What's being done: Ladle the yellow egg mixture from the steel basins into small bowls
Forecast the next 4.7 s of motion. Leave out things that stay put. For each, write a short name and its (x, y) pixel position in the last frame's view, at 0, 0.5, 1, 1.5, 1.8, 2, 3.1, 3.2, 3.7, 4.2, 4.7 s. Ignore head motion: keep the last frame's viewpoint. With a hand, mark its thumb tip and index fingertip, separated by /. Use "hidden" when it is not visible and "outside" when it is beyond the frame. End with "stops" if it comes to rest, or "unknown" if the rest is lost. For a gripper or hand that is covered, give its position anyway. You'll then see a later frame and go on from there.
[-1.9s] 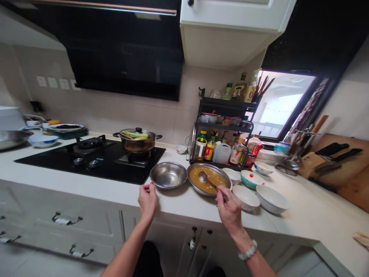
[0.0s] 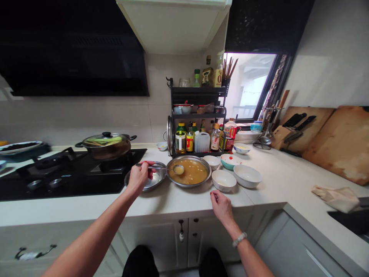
steel ladle: (163, 168) (150, 163) (130, 171) (154, 166) (166, 174) (163, 171) (132, 173) (132, 173) (158, 171) (161, 172) (145, 167)
left hand: (149, 163)/(154, 164) (133, 159)/(137, 159) (121, 171)/(127, 172) (139, 165)/(146, 166) (160, 171)/(164, 172) (154, 167)/(158, 168) (121, 176)/(127, 175) (125, 180)/(130, 178) (151, 173)/(156, 173) (149, 167)/(153, 168) (131, 165)/(135, 164)

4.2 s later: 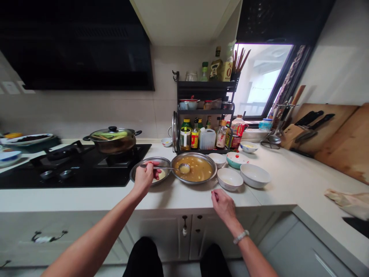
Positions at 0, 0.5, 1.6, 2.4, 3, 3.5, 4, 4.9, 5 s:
steel ladle: (166, 168) (151, 163) (166, 170) (166, 166) (147, 163) (133, 169) (161, 168) (181, 166) (175, 167)
left hand: (154, 163)/(158, 164) (136, 160)/(141, 159) (161, 168)/(166, 167) (153, 159)/(159, 161) (131, 159)/(137, 160) (122, 169)/(128, 168) (153, 169)/(159, 167) (168, 159)/(173, 162) (162, 160)/(167, 162)

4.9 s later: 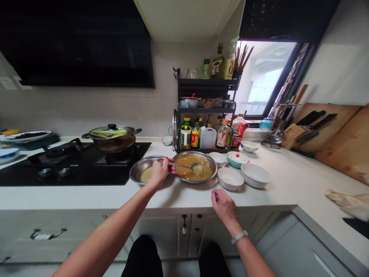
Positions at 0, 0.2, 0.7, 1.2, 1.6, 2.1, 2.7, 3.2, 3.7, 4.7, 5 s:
steel ladle: (181, 165) (175, 166) (153, 162) (130, 169) (139, 164) (182, 172) (174, 167) (157, 162) (126, 170) (188, 168) (184, 170)
left hand: (168, 158)/(173, 161) (162, 159)/(167, 161) (135, 158)/(141, 159) (117, 166)/(124, 167) (125, 164)/(132, 163) (174, 168)/(179, 169) (161, 161)/(167, 163) (140, 158)/(146, 159) (113, 167)/(120, 167) (185, 165)/(189, 167) (176, 162)/(181, 167)

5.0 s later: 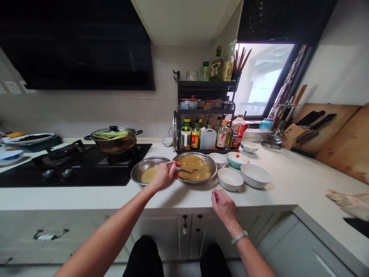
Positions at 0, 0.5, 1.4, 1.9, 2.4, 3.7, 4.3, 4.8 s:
steel ladle: (184, 170) (175, 168) (168, 165) (146, 159) (138, 168) (170, 165) (143, 162) (140, 165)
left hand: (176, 163)/(181, 167) (169, 162)/(173, 167) (156, 157)/(161, 160) (129, 155)/(135, 157) (131, 169)/(135, 168) (155, 161)/(160, 162) (126, 159)/(133, 160) (130, 170)/(136, 167)

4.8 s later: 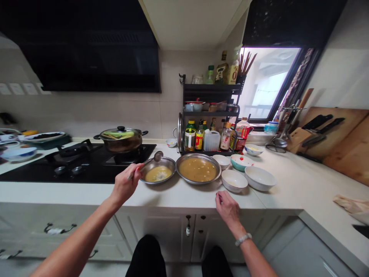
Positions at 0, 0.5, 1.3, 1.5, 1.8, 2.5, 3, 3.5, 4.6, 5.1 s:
steel ladle: (148, 164) (178, 170) (162, 161) (151, 160) (147, 165) (178, 168) (177, 166) (158, 162) (178, 169) (176, 166)
left hand: (139, 168)/(144, 166) (172, 168)/(176, 168) (147, 158)/(152, 158) (136, 157)/(143, 158) (138, 166)/(143, 165) (173, 167)/(177, 167) (164, 162)/(168, 162) (141, 158)/(147, 160) (172, 166)/(176, 167) (163, 161)/(168, 162)

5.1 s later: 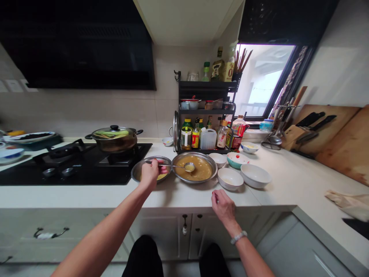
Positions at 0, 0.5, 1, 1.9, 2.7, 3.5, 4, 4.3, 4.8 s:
steel ladle: (171, 165) (153, 162) (135, 167) (174, 169) (155, 163) (147, 163) (175, 170) (171, 166) (162, 165)
left hand: (158, 161)/(163, 161) (137, 160)/(142, 161) (124, 169)/(130, 167) (166, 163)/(171, 166) (138, 159)/(144, 160) (137, 170)/(144, 166) (169, 165)/(174, 167) (159, 160)/(164, 162) (146, 159)/(152, 161)

